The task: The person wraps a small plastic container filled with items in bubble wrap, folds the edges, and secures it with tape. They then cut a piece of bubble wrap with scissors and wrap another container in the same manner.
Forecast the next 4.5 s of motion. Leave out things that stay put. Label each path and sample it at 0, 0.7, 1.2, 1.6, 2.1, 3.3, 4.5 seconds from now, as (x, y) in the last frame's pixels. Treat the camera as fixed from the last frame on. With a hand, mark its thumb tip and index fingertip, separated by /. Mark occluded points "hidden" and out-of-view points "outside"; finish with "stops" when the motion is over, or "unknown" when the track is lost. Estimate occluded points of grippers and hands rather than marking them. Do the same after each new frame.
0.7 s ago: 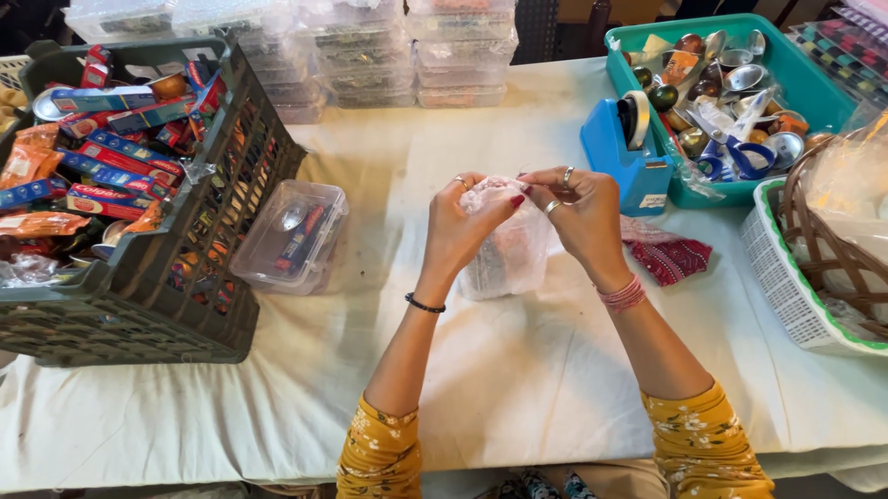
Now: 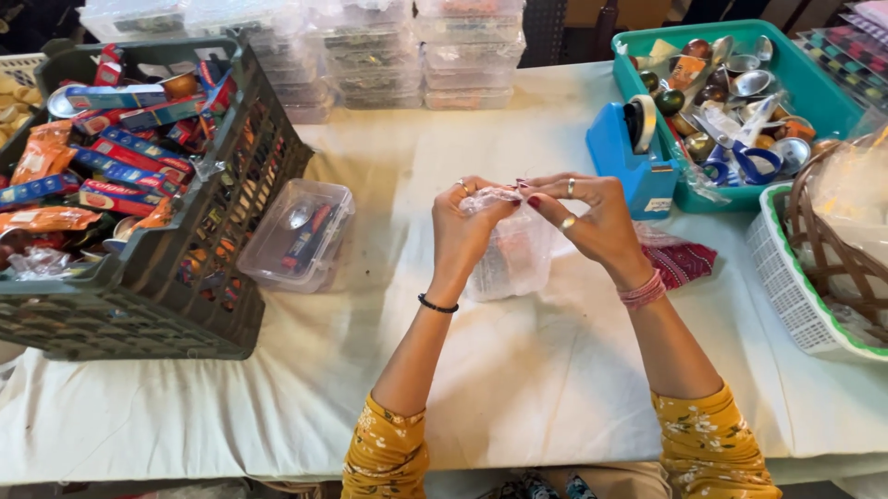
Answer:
left hand: (514, 200)/(509, 197) (507, 203)/(509, 192) (510, 232)/(515, 193) (505, 225)/(505, 177) (482, 199)/(480, 193) (486, 218)/(495, 202) (506, 232)/(512, 201)
right hand: (537, 200)/(525, 187) (532, 220)/(524, 199) (523, 230)/(523, 200) (525, 229)/(527, 198) (524, 223)/(528, 191) stops

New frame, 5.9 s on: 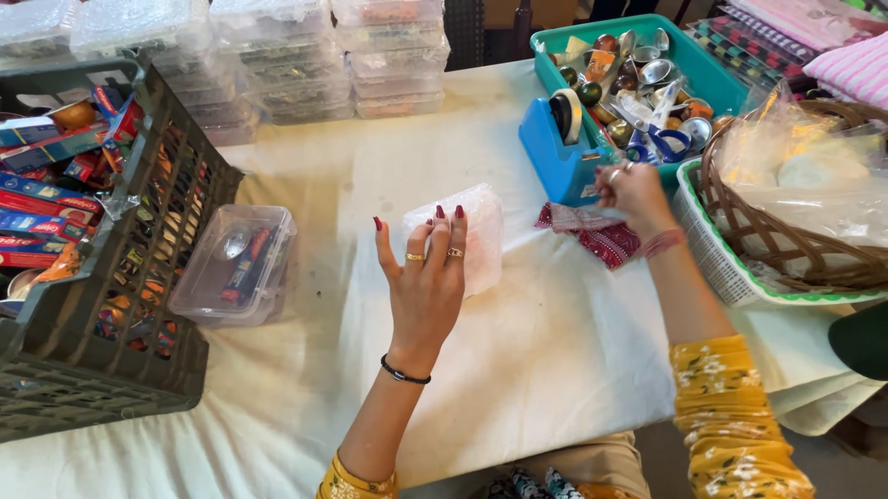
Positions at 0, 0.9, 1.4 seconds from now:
strip of clear tape: hidden (505, 200) (483, 182)
right hand: (602, 167)/(598, 170) (508, 201)/(508, 203) (460, 196)/(473, 184)

